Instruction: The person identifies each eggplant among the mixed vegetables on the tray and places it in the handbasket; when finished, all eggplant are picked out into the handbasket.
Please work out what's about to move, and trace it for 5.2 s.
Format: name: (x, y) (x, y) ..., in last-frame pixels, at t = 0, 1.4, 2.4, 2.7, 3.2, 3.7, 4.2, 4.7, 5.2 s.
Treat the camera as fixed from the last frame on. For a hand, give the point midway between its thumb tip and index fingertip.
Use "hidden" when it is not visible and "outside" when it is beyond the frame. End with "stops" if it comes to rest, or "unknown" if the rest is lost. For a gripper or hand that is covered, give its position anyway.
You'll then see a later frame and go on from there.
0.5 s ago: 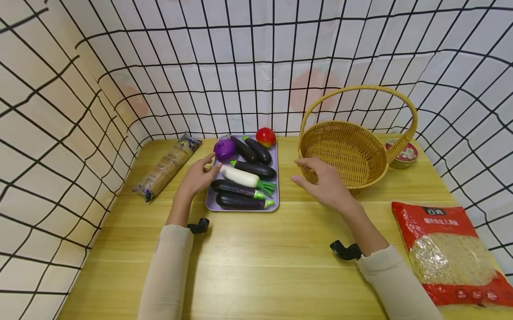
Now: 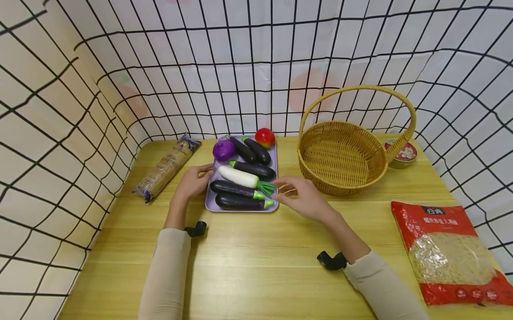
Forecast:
dark eggplant with green stem: (235, 188) (235, 188) (273, 184) (298, 171) (333, 150) (332, 144) stops
right hand: (276, 190) (261, 206) (295, 187) (321, 175) (353, 153) (352, 147) (350, 146) (347, 146) (333, 156)

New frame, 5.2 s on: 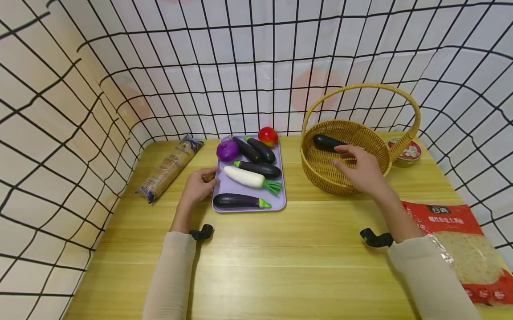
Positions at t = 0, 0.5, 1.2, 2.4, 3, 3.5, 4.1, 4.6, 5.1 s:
dark eggplant with green stem: (240, 201) (240, 201) (240, 201) (239, 202) (244, 196) (277, 180) (330, 157) (335, 152) (334, 153)
right hand: (337, 155) (297, 178) (269, 195) (250, 201) (256, 196) (293, 180) (343, 160) (348, 152) (347, 153)

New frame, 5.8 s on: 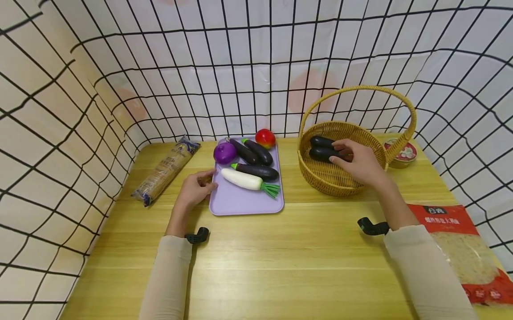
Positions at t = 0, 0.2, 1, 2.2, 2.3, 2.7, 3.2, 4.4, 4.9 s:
dark eggplant with green stem: (256, 171) (256, 171) (256, 171) (257, 172) (257, 172) (257, 171) (258, 169) (312, 158) (335, 157)
right hand: (334, 153) (322, 156) (280, 168) (267, 171) (267, 171) (266, 172) (269, 170) (324, 160) (347, 159)

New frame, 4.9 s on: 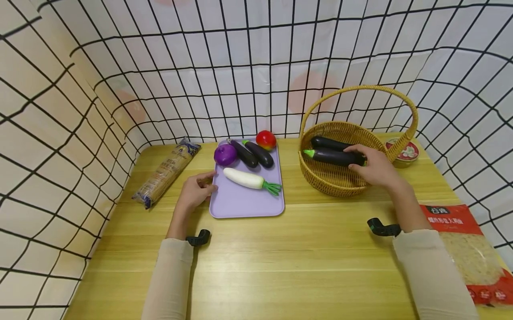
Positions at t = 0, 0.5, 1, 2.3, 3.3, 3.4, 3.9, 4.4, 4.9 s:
right hand: (348, 159) (349, 165) (347, 162) (278, 160) (257, 159) (256, 159) (250, 160) (254, 157) (261, 157)

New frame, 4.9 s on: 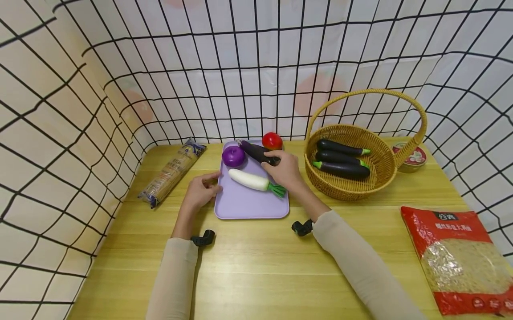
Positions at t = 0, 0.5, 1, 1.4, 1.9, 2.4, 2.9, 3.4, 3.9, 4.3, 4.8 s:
purple eggplant with pale stem: (259, 153) (265, 153) (295, 156) (323, 159) (348, 162) (351, 170) (350, 179) stops
right hand: (267, 158) (281, 156) (314, 159) (343, 161) (369, 165) (367, 170) (360, 179) (359, 171) (339, 162) (311, 160) (288, 158)

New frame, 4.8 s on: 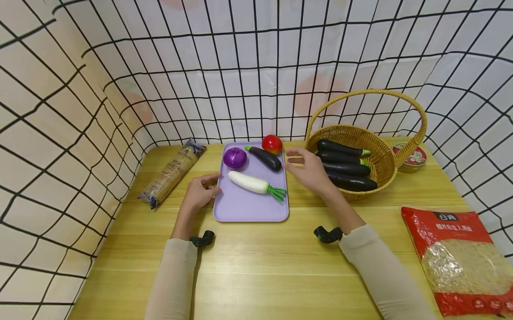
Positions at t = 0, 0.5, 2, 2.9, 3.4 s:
dark eggplant with green stem: (265, 157) (265, 157) (265, 155) (296, 154) (333, 151)
right hand: (287, 158) (278, 158) (277, 158) (312, 156) (349, 155)

